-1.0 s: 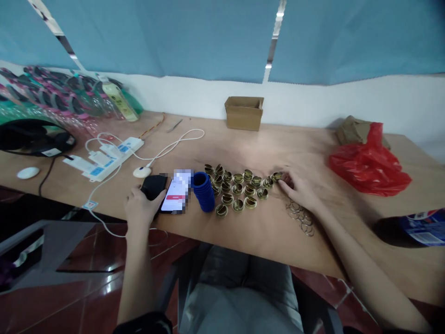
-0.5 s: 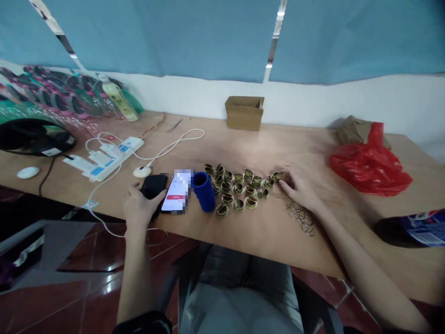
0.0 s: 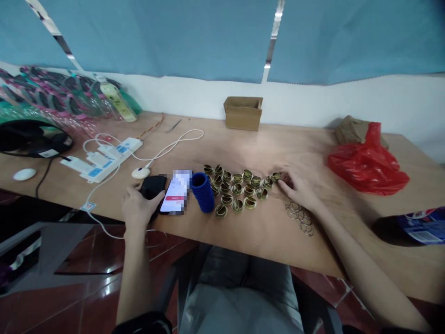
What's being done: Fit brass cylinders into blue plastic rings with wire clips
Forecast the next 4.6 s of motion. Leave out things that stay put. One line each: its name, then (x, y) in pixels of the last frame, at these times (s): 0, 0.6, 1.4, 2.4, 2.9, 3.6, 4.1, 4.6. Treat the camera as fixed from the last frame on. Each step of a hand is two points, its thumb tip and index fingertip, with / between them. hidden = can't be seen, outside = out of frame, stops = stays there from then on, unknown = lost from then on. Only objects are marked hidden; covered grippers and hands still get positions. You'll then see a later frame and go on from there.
brass cylinder: (250, 202) (250, 202) (250, 202) (250, 202) (250, 202) (250, 202) (256, 205) (260, 207)
left hand: (164, 192)/(139, 184) (165, 192)/(139, 184) (164, 194)/(139, 187) (164, 191)/(141, 185) (164, 188)/(145, 183) (261, 235)/(270, 235) (258, 223)/(262, 227) (259, 205)/(261, 201)
right hand: (279, 181)/(277, 175) (279, 181)/(277, 175) (279, 181)/(277, 175) (280, 181)/(277, 175) (279, 182)/(276, 175) (277, 185)/(273, 182) (260, 197)/(257, 201) (267, 204)/(264, 209)

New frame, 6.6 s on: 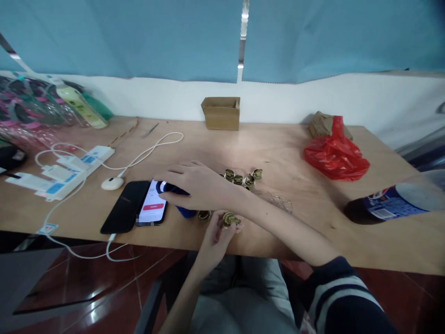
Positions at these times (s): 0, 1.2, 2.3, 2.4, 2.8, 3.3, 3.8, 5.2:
brass cylinder: (229, 219) (240, 211) (242, 217) (242, 217) (243, 218) (244, 212) (244, 212) (244, 218)
blue plastic ring: hidden (241, 208) (241, 211) (241, 211) (244, 216) (244, 210) (244, 211) (244, 218)
left hand: (234, 222)/(233, 217) (234, 208)/(237, 202) (236, 209)/(239, 208) (236, 209)/(239, 209) (240, 209)/(240, 213) (245, 214)/(241, 205) (247, 215)/(244, 208) (249, 224)/(242, 210)

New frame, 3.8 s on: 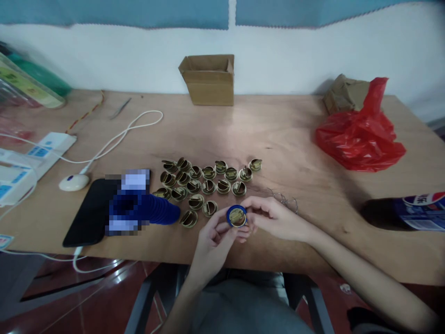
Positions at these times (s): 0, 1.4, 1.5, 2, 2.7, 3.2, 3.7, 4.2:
right hand: (244, 217)/(238, 219) (266, 200)/(272, 193) (266, 200)/(273, 194) (264, 200)/(270, 195) (260, 200)/(264, 200) (256, 202)/(268, 195) (257, 203)/(267, 196) (259, 200)/(273, 196)

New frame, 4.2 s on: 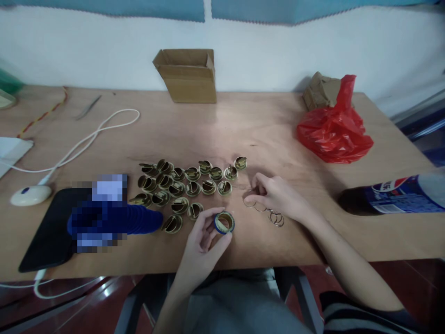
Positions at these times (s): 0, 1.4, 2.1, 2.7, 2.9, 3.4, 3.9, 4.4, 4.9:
wire ring clip: (248, 198) (240, 213) (232, 224) (231, 225) (230, 224) (232, 220) (231, 222) (230, 224) (230, 226)
right hand: (245, 198)/(258, 192) (235, 211)/(247, 223) (232, 227)/(235, 235) (235, 231)/(234, 235) (236, 225)/(232, 229) (237, 229)/(237, 227) (232, 222)/(237, 229) (229, 225)/(236, 229) (228, 226)/(234, 232)

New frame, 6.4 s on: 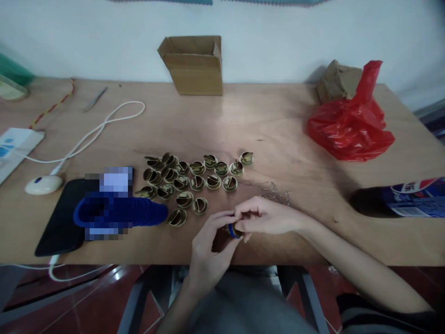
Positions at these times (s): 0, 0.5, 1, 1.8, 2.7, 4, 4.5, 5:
brass cylinder: (234, 229) (234, 229) (234, 229) (234, 230) (229, 221) (233, 226) stops
wire ring clip: (238, 227) (237, 227) (237, 227) (237, 228) (231, 219) (235, 222) stops
left hand: (238, 234)/(235, 220) (238, 233)/(235, 220) (237, 233)/(235, 220) (238, 232)/(237, 221) (228, 229)/(227, 210) (235, 232)/(229, 216) stops
right hand: (234, 231)/(241, 234) (234, 230)/(240, 234) (234, 229)/(240, 233) (232, 231)/(242, 233) (227, 213)/(234, 220) (229, 217)/(241, 225) (233, 216)/(244, 226) (236, 217)/(247, 226)

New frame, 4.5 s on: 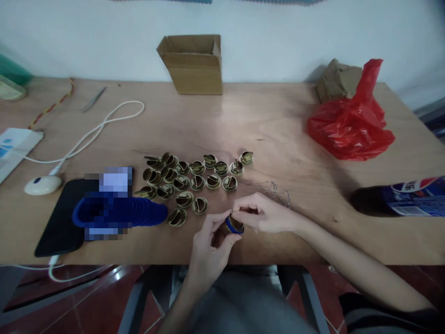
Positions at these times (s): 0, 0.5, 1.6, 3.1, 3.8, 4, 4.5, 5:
brass cylinder: (233, 225) (232, 225) (228, 222) (225, 223) (230, 215) stops
blue plastic ring: (234, 225) (233, 224) (228, 223) (231, 217) (234, 211) stops
left hand: (235, 232)/(229, 217) (234, 231)/(229, 217) (228, 225)/(223, 215) (233, 226)/(228, 209) (230, 222)/(230, 205) (209, 237)/(215, 228) (61, 213)/(24, 205) (90, 209)/(56, 201)
right hand: (233, 216)/(244, 226) (236, 216)/(247, 226) (237, 217)/(249, 225) (230, 213)/(233, 220) (232, 206)/(237, 212) stops

